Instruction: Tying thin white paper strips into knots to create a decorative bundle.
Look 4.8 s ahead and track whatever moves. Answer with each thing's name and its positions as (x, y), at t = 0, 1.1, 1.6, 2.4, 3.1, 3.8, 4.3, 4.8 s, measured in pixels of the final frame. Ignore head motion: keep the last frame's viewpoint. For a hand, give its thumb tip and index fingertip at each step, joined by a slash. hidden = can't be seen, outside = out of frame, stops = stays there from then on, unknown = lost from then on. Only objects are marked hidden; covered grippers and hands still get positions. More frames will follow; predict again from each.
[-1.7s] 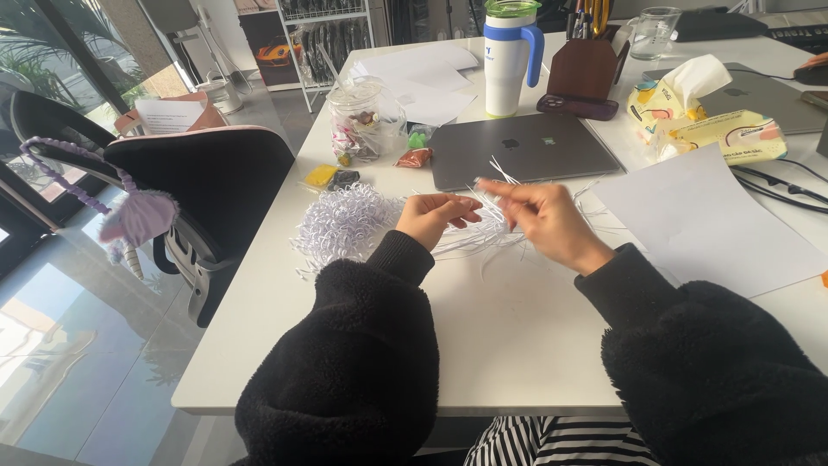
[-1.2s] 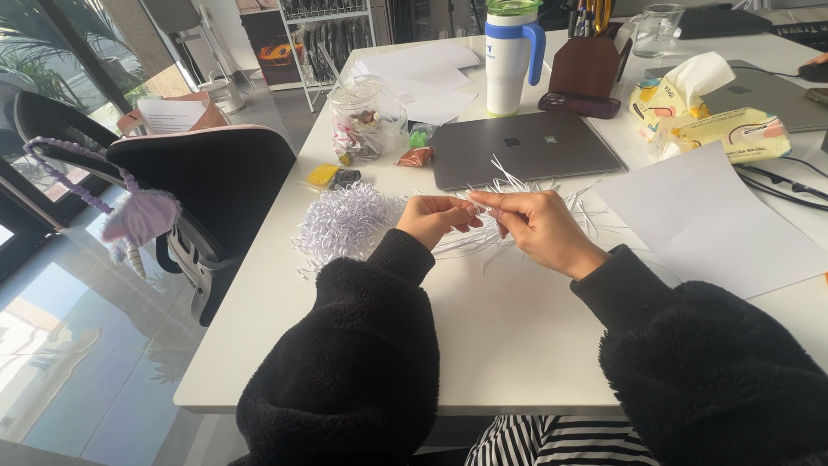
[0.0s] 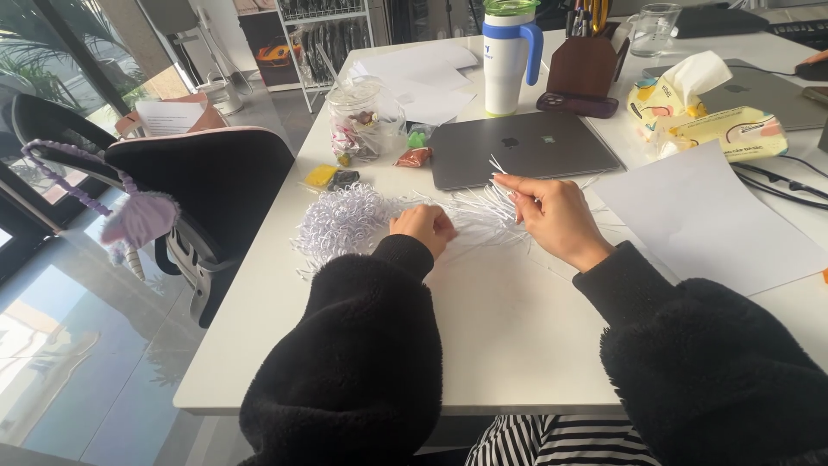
orange pen-like tool with white tip: (517, 203) (520, 231) (531, 225) (554, 188) (506, 222) (504, 220) (560, 168) (545, 182)
thin white paper strip: (459, 234) (472, 200) (482, 194) (502, 189) (474, 213) (476, 213) (484, 231) hidden
left hand: (449, 235)/(449, 233) (469, 215)/(465, 207) (457, 205)/(460, 207) (467, 213)/(471, 210) (463, 215)/(463, 218) (474, 218)/(482, 220) (476, 228)/(483, 228) (416, 211)/(416, 192)
right hand: (521, 194)/(497, 179) (497, 211)/(480, 197) (506, 202)/(493, 191) (549, 163)/(547, 135) (506, 222)/(482, 208) (502, 218)/(476, 206) (560, 152)/(545, 127) (545, 168)/(529, 145)

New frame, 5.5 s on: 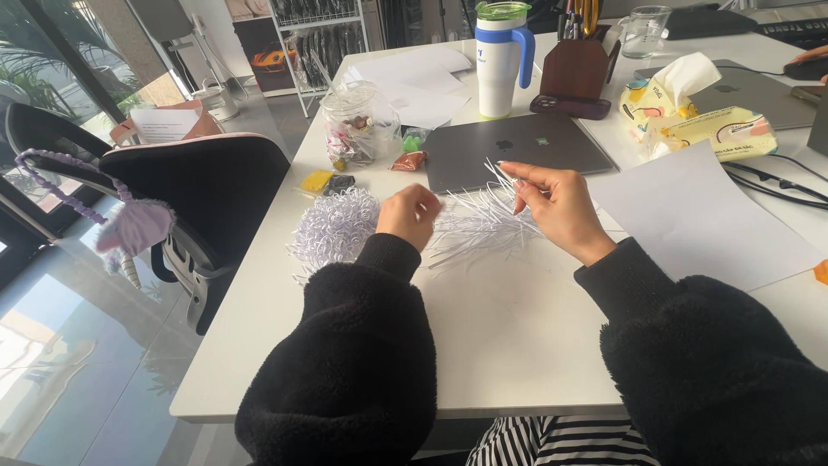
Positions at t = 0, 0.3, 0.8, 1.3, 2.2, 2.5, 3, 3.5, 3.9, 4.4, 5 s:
orange pen-like tool with white tip: (527, 198) (520, 204) (517, 208) (511, 218) (516, 259) (517, 244) (551, 221) (534, 226) (571, 190) (519, 236) (551, 196)
thin white paper strip: hidden (453, 232) (457, 216) (457, 199) (428, 160) (472, 175) (479, 179) (471, 156) (449, 143) (482, 183) (500, 177)
left hand: (436, 207)/(436, 204) (443, 232)/(442, 232) (441, 217)/(440, 218) (435, 197)/(436, 198) (397, 158)/(411, 170) (451, 188)/(459, 198) (440, 183)/(448, 192) (442, 185)/(447, 191) (418, 177)/(427, 181) (462, 202)/(472, 203) (460, 213)/(471, 215)
right hand: (523, 185)/(503, 166) (517, 193)/(495, 178) (515, 200)/(491, 185) (499, 213)/(475, 197) (481, 248)/(461, 242) (491, 219)/(460, 190) (532, 178)/(527, 154) (504, 202)/(476, 183) (559, 157)/(564, 129) (491, 214)/(466, 194) (544, 170)/(542, 138)

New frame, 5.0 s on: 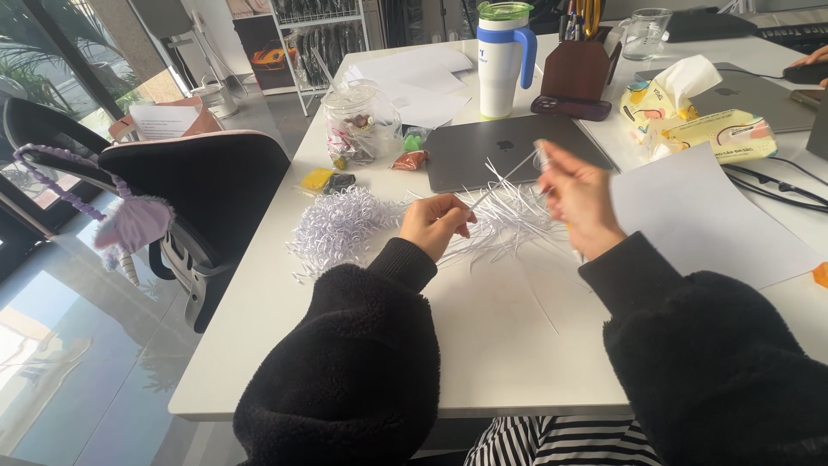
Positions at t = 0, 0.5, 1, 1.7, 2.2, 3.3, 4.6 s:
orange pen-like tool with white tip: (554, 198) (605, 173) (504, 221) (505, 221) (509, 221) (549, 183) (520, 216)
thin white paper strip: (503, 179) (450, 201) (467, 214) (470, 209) (474, 206) hidden hidden
left hand: (463, 214)/(474, 217) (434, 204)/(447, 216) (452, 222)/(451, 227) (469, 222)/(475, 211) (472, 218)/(477, 215) (386, 201)/(367, 178) (490, 203)/(492, 214)
right hand: (547, 172)/(546, 140) (600, 141)/(614, 107) (498, 222)/(473, 205) (496, 220)/(472, 209) (499, 211)/(477, 197) (545, 167)/(535, 139) (509, 210)/(485, 184)

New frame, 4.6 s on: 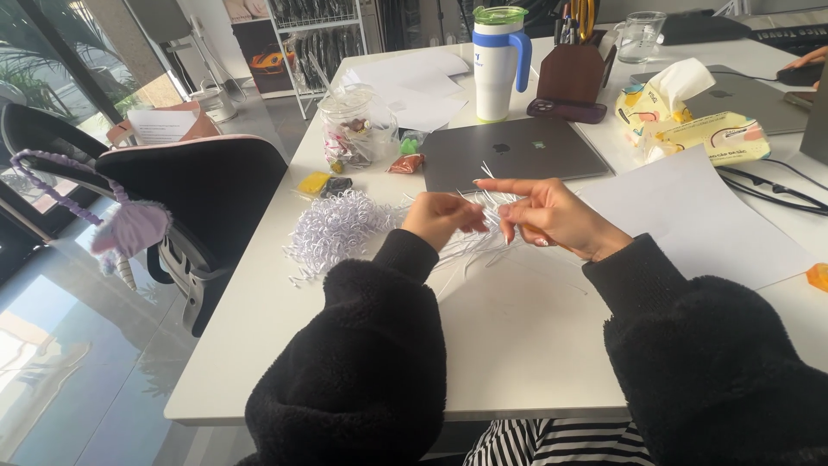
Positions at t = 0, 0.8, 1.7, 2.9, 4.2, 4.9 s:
orange pen-like tool with white tip: (512, 219) (506, 222) (517, 222) (527, 232) (546, 182) (510, 238)
thin white paper strip: (486, 220) (487, 222) (490, 202) (481, 202) (503, 172) (467, 206)
left hand: (484, 206)/(486, 217) (483, 226)/(482, 232) (490, 191)/(477, 177) (478, 207)/(479, 208) (470, 206)/(476, 207) (471, 189)/(467, 186)
right hand: (502, 213)/(478, 187) (499, 218)/(473, 205) (493, 215)/(472, 196) (497, 213)/(472, 193) (542, 167)/(533, 142) (485, 224)/(465, 202)

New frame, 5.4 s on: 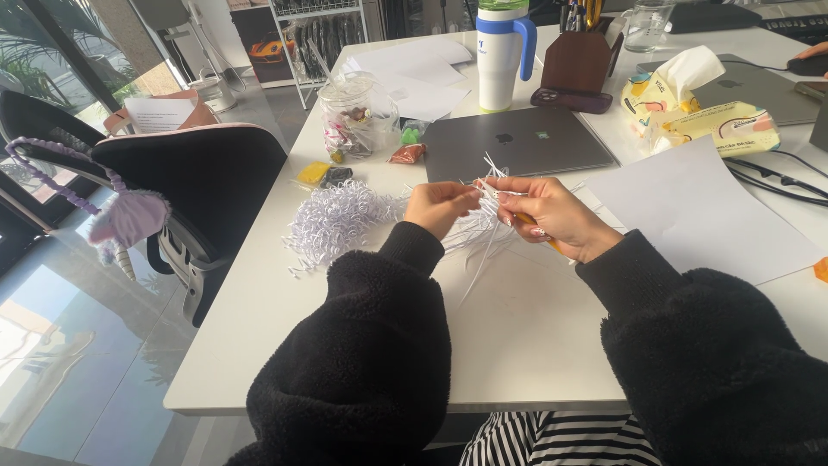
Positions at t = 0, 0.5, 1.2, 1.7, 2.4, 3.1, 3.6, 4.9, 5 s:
orange pen-like tool with white tip: (529, 221) (529, 223) (547, 180) (522, 209) (513, 213) (527, 212) (529, 211) (545, 202) (550, 199)
thin white paper strip: (485, 189) (485, 189) (498, 171) (484, 188) (480, 192) hidden hidden hidden hidden
thin white paper strip: hidden hidden hidden hidden hidden hidden (471, 234) (544, 129) (538, 143)
left hand: (481, 194)/(479, 191) (481, 197)/(482, 194) (461, 190)/(465, 190) (469, 195)/(475, 197) (472, 195)/(474, 196) (354, 195)/(346, 184) (465, 231)/(466, 230) (462, 192)/(467, 201) (461, 192)/(466, 200)
right hand: (501, 201)/(483, 182) (497, 200)/(481, 181) (545, 165)/(531, 140) (506, 190)/(487, 167) (497, 197)/(474, 178) (509, 191)/(490, 166) (511, 194)/(492, 172) (529, 171)/(519, 119) (532, 167)/(519, 121)

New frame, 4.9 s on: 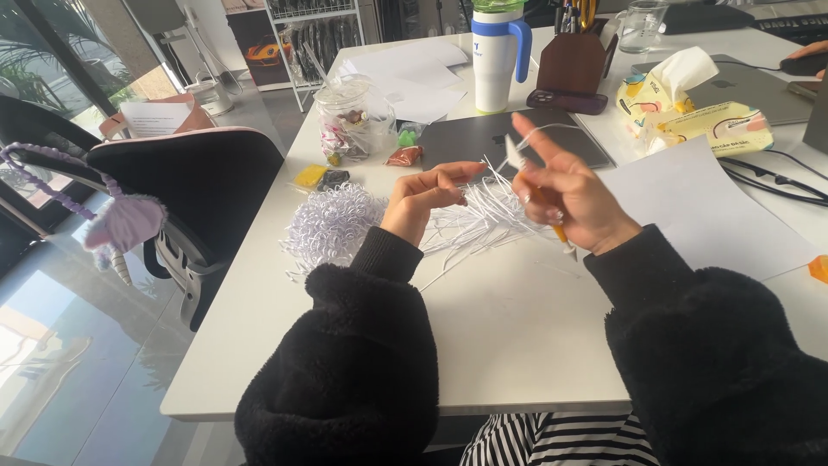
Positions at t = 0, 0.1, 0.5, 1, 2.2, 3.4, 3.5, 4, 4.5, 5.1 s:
orange pen-like tool with white tip: (542, 202) (547, 199) (552, 202) (568, 192) (549, 198) (535, 224) (535, 222) (536, 212) (523, 209) (572, 166)
thin white paper strip: (540, 129) (534, 143) (499, 147) (571, 155) (478, 169) (489, 213) (488, 210) (492, 196) (490, 201) (548, 163)
left hand: (459, 193)/(464, 202) (458, 192)/(464, 200) (411, 160)/(415, 168) (397, 155)/(401, 161) (475, 214)/(473, 190) (489, 215)/(490, 216) (488, 215)/(489, 215) (483, 205)/(488, 203) (479, 207)/(485, 209) (467, 220)/(472, 225)
right hand: (525, 171)/(515, 119) (528, 167)/(515, 122) (529, 165)/(515, 156) (557, 174)/(579, 142) (522, 168)/(501, 150) (501, 209)/(476, 194) (502, 205)/(479, 192) (508, 189)/(487, 173) (503, 195)/(485, 180) (561, 143)/(554, 119)

